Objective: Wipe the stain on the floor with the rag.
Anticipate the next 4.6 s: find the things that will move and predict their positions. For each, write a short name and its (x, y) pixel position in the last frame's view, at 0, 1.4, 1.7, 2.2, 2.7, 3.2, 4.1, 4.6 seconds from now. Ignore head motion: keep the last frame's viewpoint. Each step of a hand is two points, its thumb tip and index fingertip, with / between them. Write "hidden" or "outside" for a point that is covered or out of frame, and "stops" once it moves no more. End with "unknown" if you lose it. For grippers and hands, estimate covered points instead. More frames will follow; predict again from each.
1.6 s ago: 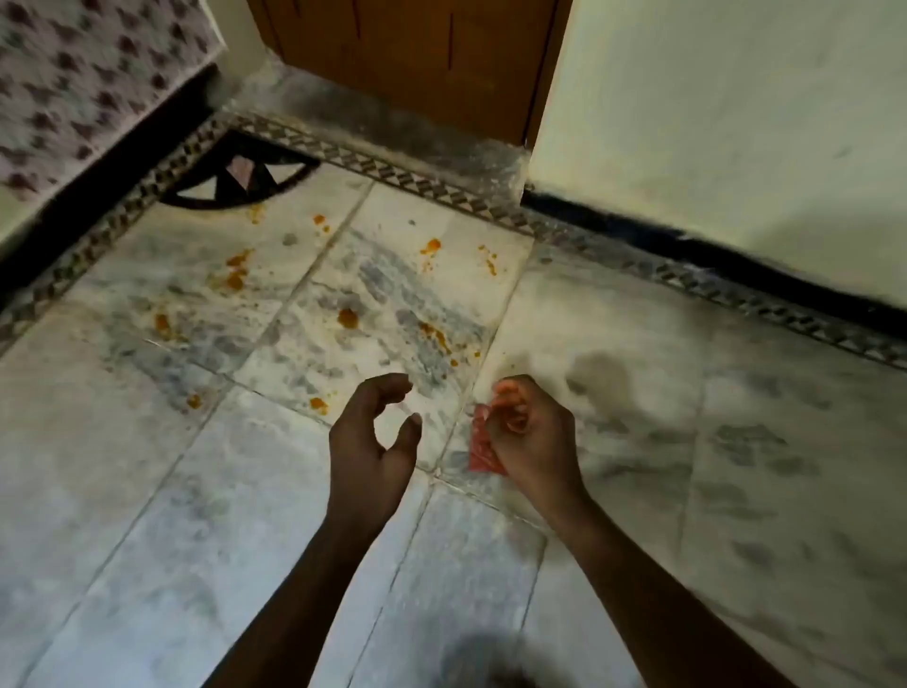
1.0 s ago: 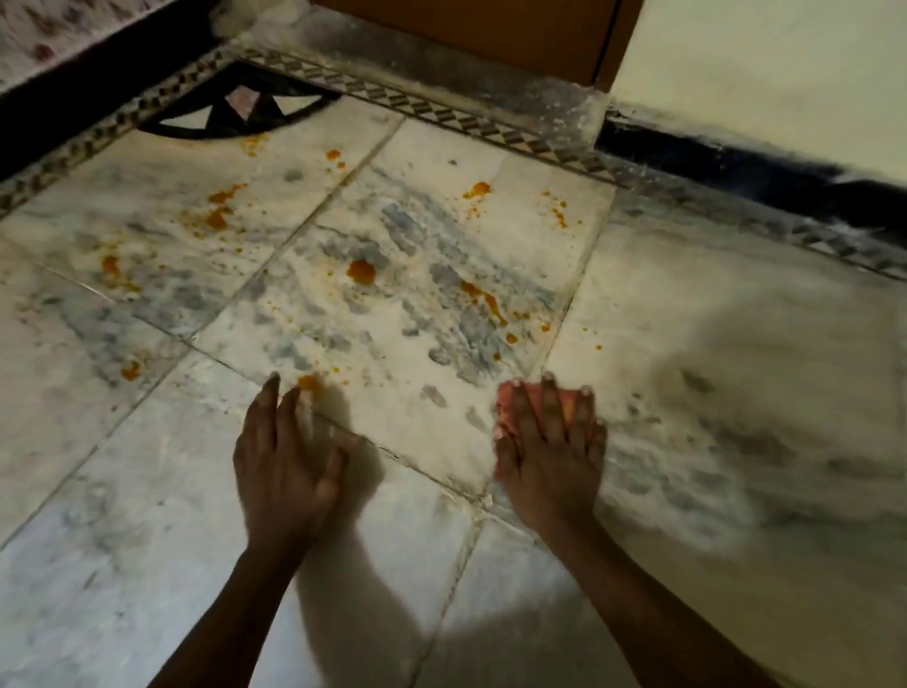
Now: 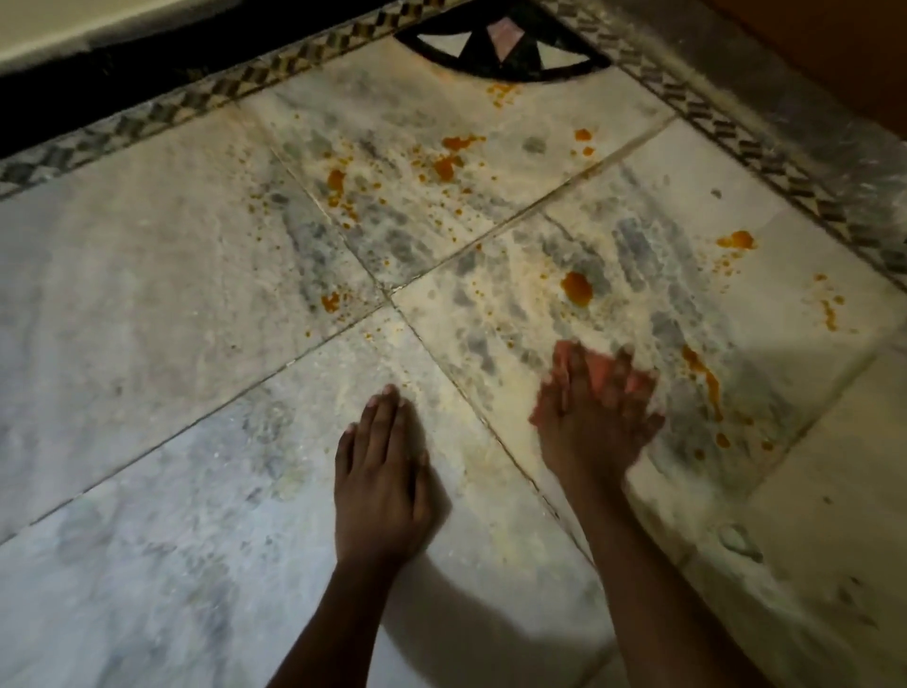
red-orange rag: (595, 379) (564, 387) (385, 454) (386, 449) (355, 390) (327, 390) (268, 410) (257, 405)
left hand: (416, 456)/(397, 402) (281, 401)/(247, 360) (256, 392)/(220, 365) (250, 393)/(216, 364) (253, 393)/(219, 362) (218, 393)/(203, 361) (166, 388)/(147, 343) (165, 385)/(144, 341)
right hand: (551, 383)/(577, 347) (526, 404)/(540, 362) (371, 504)/(343, 454) (352, 498)/(350, 434) (332, 429)/(327, 377) (307, 429)/(298, 379) (248, 454)/(229, 405) (243, 447)/(220, 398)

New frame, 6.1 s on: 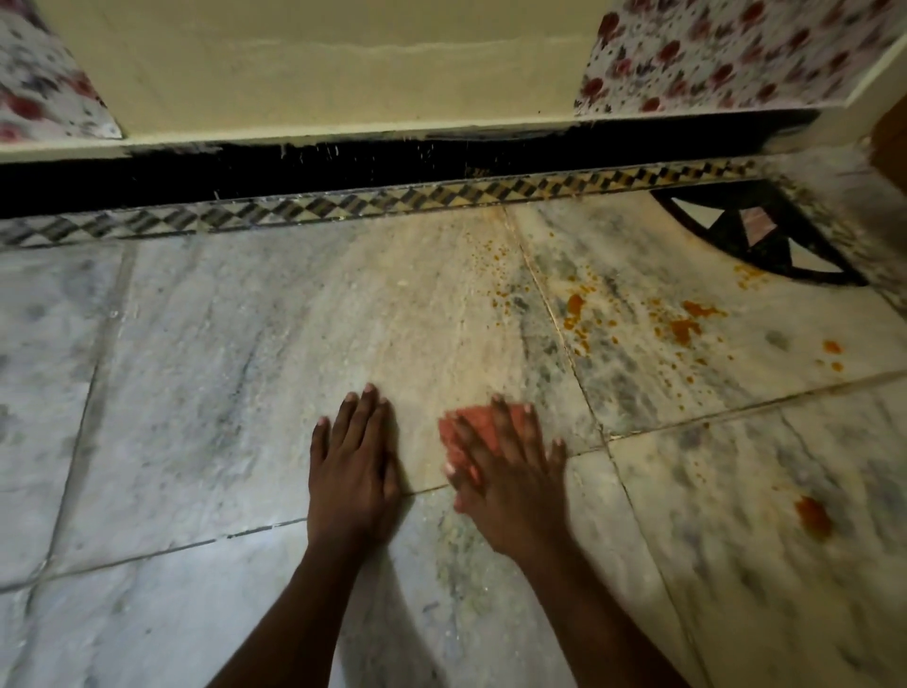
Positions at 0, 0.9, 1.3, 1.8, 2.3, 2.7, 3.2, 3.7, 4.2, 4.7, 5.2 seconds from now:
red-orange rag: (488, 437) (486, 373) (499, 321) (511, 311) (509, 297) (519, 328) (512, 306) (522, 278) (506, 242) (496, 225) (470, 218)
left hand: (389, 452)/(383, 401) (408, 334)/(397, 299) (406, 335)/(395, 300) (407, 338)/(396, 301) (405, 337)/(395, 299) (403, 339)/(394, 302) (407, 338)/(396, 300) (404, 345)/(397, 310) (412, 258)/(407, 230) (400, 255)/(385, 234) (405, 255)/(390, 228)
right hand: (454, 464)/(462, 411) (457, 389)/(466, 349) (464, 330)/(483, 297) (477, 323)/(495, 290) (470, 302)/(494, 273) (492, 342)/(497, 313) (489, 317)/(499, 287) (494, 288)/(504, 262) (472, 248)/(491, 223) (461, 224)/(481, 203) (441, 229)/(449, 200)

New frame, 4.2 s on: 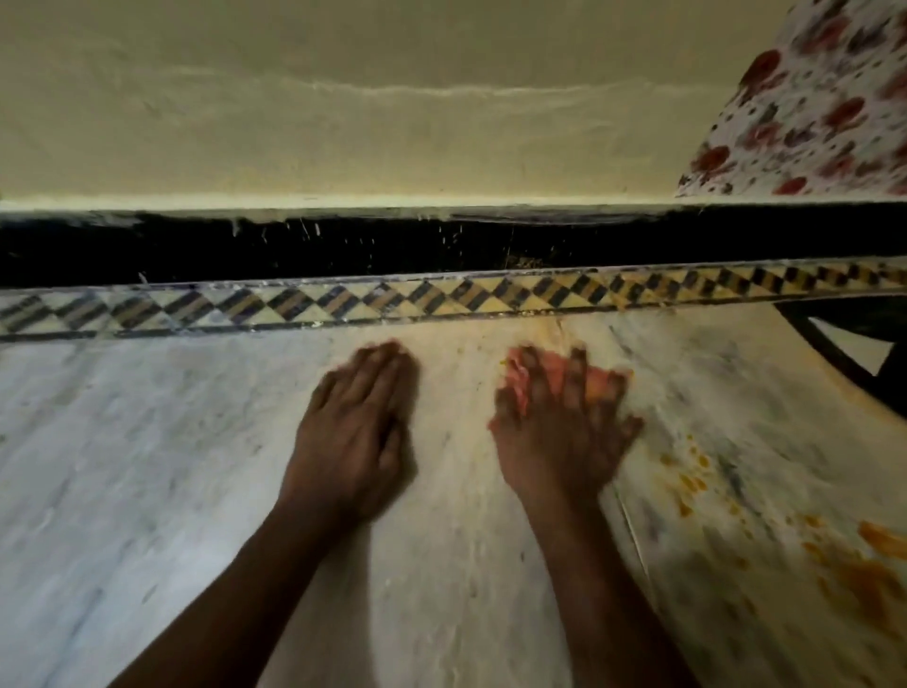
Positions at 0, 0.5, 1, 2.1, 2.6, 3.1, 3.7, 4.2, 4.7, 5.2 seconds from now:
red-orange rag: (560, 384) (546, 352) (506, 340) (493, 366) (568, 363) (668, 408) (736, 406) (721, 447) (689, 508) (761, 577)
left hand: (405, 413)/(406, 355) (387, 406)/(373, 358) (396, 405)/(381, 350) (408, 409)/(393, 356) (412, 421)/(412, 365) (431, 426)/(430, 374) (447, 437)/(440, 376) (539, 649)/(519, 543) (549, 647)/(525, 541) (557, 654)/(528, 545)
right hand: (505, 390)/(538, 348) (491, 348)/(524, 314) (460, 355)/(477, 307) (467, 400)/(474, 335) (550, 363)/(555, 325) (638, 406)/(660, 376) (692, 399)/(726, 377) (670, 447)/(693, 401) (638, 517)/(657, 459) (697, 580)/(728, 520)

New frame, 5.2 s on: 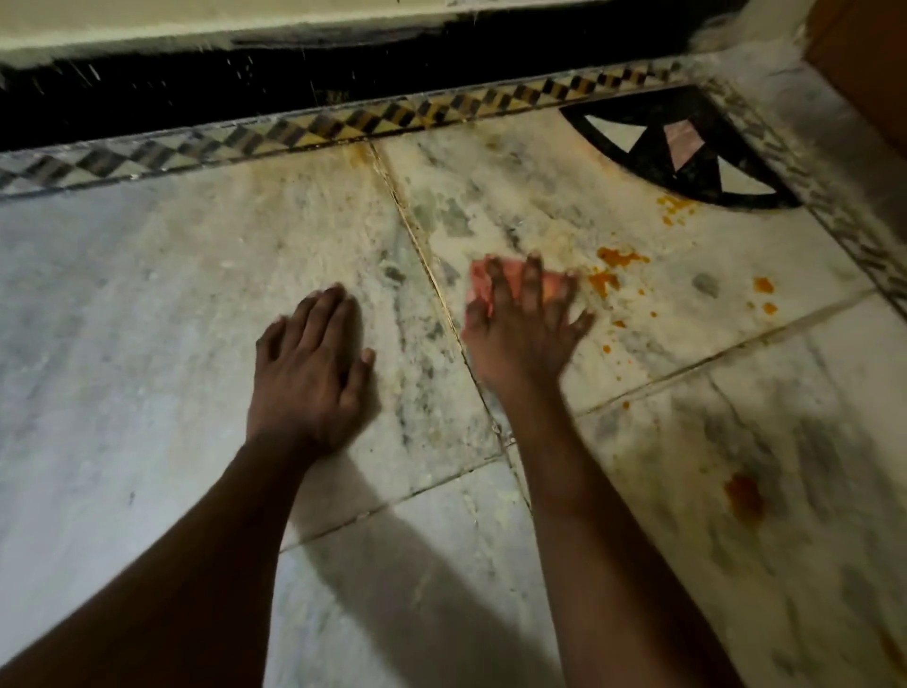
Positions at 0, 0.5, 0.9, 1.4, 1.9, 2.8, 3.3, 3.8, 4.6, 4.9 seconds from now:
red-orange rag: (519, 288) (525, 329) (547, 388) (608, 505) (711, 602) outside outside outside outside outside
left hand: (367, 348)/(348, 298) (370, 355)/(350, 300) (377, 376)/(357, 327) (525, 570)/(494, 480) (624, 644)/(576, 533) outside/(638, 657) outside/(741, 684) outside outside outside/(725, 677)
right hand: (477, 300)/(499, 260) (475, 341)/(499, 295) (499, 403)/(522, 351) (571, 527)/(581, 460) (679, 639)/(678, 563) outside outside outside outside outside

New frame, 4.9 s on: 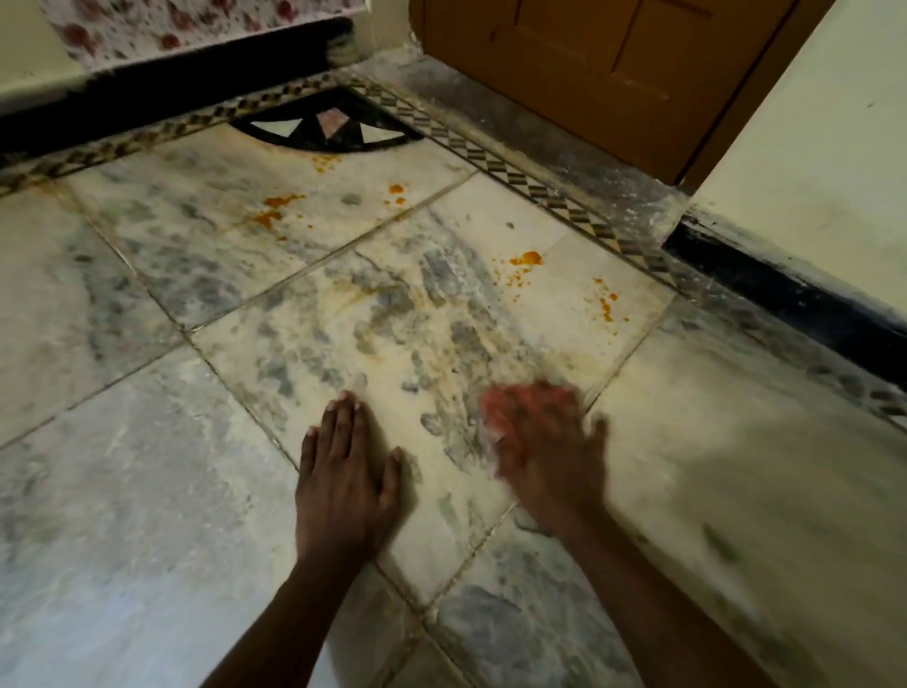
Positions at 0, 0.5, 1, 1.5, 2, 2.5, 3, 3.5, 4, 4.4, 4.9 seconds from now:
red-orange rag: (529, 411) (456, 369) (462, 374) (478, 369) (431, 361) (434, 353) (396, 333) (369, 304) (345, 287) (312, 252) (300, 246)
left hand: (395, 448)/(355, 402) (395, 449)/(355, 404) (395, 450)/(355, 407) (397, 450)/(358, 406) (302, 350)/(265, 316) (285, 344)/(251, 321) (286, 348)/(255, 322) (287, 348)/(256, 321) (246, 312)/(217, 283) (168, 251)/(133, 240) (169, 260)/(124, 242)
right hand: (502, 436)/(509, 390) (456, 357)/(455, 335) (463, 363)/(471, 343) (505, 364)/(511, 352) (403, 394)/(396, 356) (421, 393)/(412, 344) (380, 366)/(377, 326) (349, 339)/(340, 303) (333, 321)/(324, 291) (294, 288)/(286, 252) (283, 274)/(286, 242)

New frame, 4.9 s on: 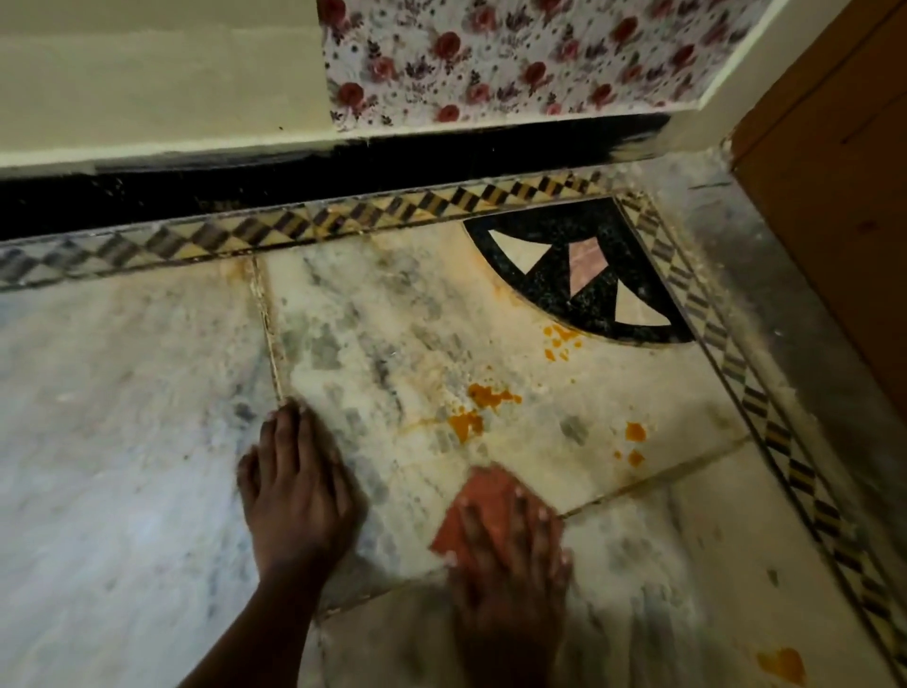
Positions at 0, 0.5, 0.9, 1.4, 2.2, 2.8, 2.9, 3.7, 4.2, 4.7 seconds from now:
red-orange rag: (495, 521) (539, 433) (495, 437) (517, 462) (466, 408) (463, 434) (474, 484) (419, 342) (385, 275) (331, 240)
left hand: (334, 467)/(294, 415) (332, 465)/(295, 415) (333, 463)/(298, 413) (336, 461)/(299, 412) (333, 465)/(297, 415) (337, 462)/(302, 414) (338, 461)/(301, 414) (316, 361)/(290, 318) stops
right hand: (458, 557)/(478, 504) (512, 448)/(529, 409) (472, 469)/(471, 424) (490, 492)/(491, 445) (423, 436)/(432, 397) (426, 471)/(427, 426) (441, 530)/(440, 479) (382, 376)/(385, 337) (357, 303)/(359, 265) (304, 266)/(313, 224)

